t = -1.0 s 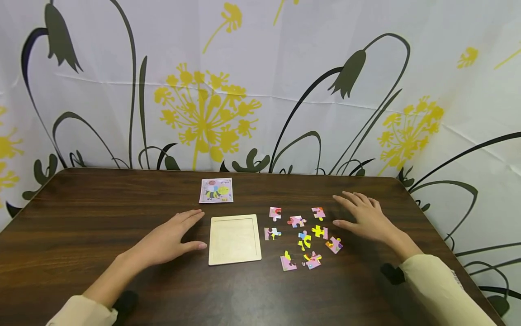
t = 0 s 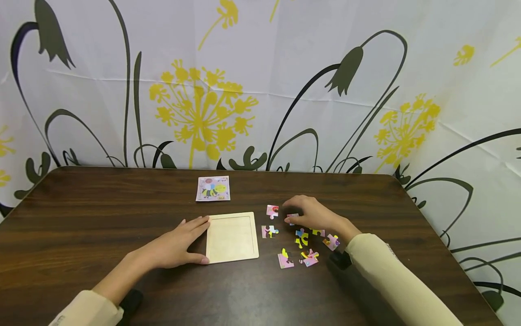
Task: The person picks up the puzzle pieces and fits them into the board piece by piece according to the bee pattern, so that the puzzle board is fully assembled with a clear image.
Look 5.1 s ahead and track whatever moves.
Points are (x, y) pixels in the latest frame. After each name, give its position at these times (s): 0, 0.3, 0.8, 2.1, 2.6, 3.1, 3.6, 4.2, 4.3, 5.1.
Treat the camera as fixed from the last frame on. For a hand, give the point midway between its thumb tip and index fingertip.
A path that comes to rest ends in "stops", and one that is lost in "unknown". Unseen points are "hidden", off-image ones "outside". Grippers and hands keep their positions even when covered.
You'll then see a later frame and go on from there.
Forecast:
pink corner puzzle piece with red patch: (273, 211) (273, 211) (273, 210) (273, 211) (260, 211) (232, 221) (222, 224) (219, 225) stops
right hand: (274, 213) (268, 210) (265, 212) (265, 211) (254, 211) (228, 219) (217, 224) stops

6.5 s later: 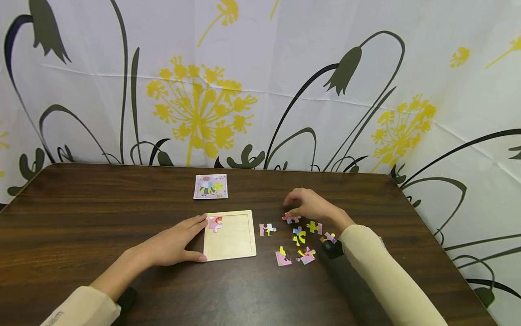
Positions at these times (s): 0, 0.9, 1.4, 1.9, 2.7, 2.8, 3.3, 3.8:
pink edge puzzle piece with red tab: (291, 217) (290, 216) (289, 216) (289, 215) (289, 215) (289, 214) (285, 209) (260, 212)
right hand: (275, 210) (283, 216) (282, 216) (283, 216) (283, 217) (283, 216) (280, 211) (256, 213)

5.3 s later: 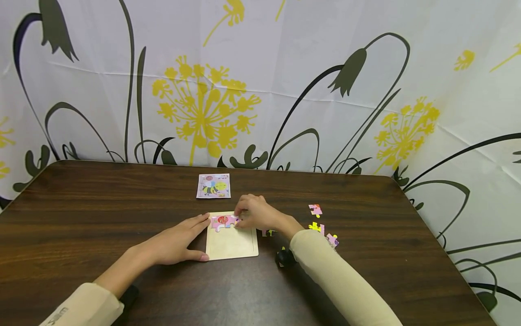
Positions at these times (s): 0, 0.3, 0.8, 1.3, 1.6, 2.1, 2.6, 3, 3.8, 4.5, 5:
right hand: (227, 222) (226, 222) (225, 221) (225, 221) (224, 221) (225, 221) (229, 218) (249, 212) (304, 206) stops

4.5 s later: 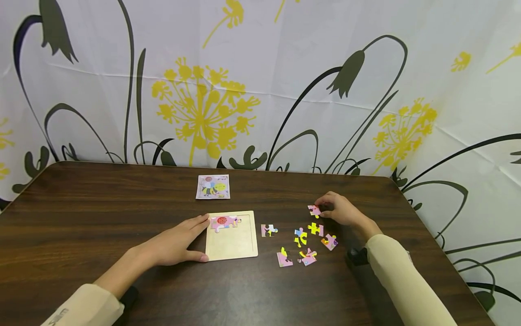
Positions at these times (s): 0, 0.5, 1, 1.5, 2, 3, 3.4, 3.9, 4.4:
pink corner puzzle piece with yellow tab: (314, 210) (314, 210) (314, 211) (314, 210) (314, 210) (315, 208) (307, 206) (287, 209) (262, 214)
right hand: (307, 209) (306, 209) (306, 210) (306, 211) (306, 211) (307, 209) (299, 206) (279, 209) (255, 214)

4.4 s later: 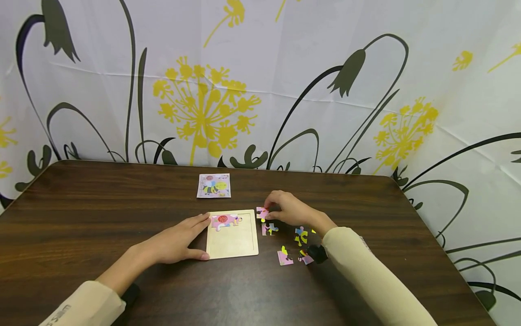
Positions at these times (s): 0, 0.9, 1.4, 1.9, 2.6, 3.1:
pink corner puzzle piece with yellow tab: (263, 213) (244, 220) stops
right hand: (255, 213) (238, 219) (238, 219) (236, 219) (236, 220) (241, 217)

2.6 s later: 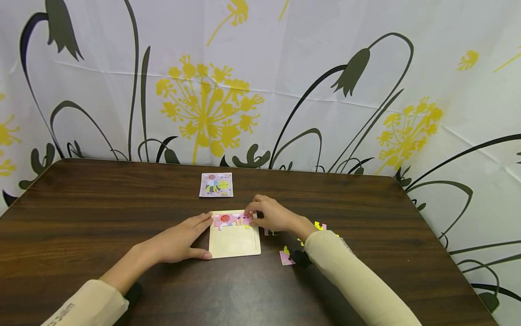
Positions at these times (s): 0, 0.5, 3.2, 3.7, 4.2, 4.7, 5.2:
pink, white and blue edge puzzle piece: (270, 232) (270, 232) (271, 229) (272, 228) (272, 227) (272, 221) (260, 219)
right hand: (238, 219) (243, 216) (263, 229) (265, 229) (265, 227) (265, 221) (254, 219)

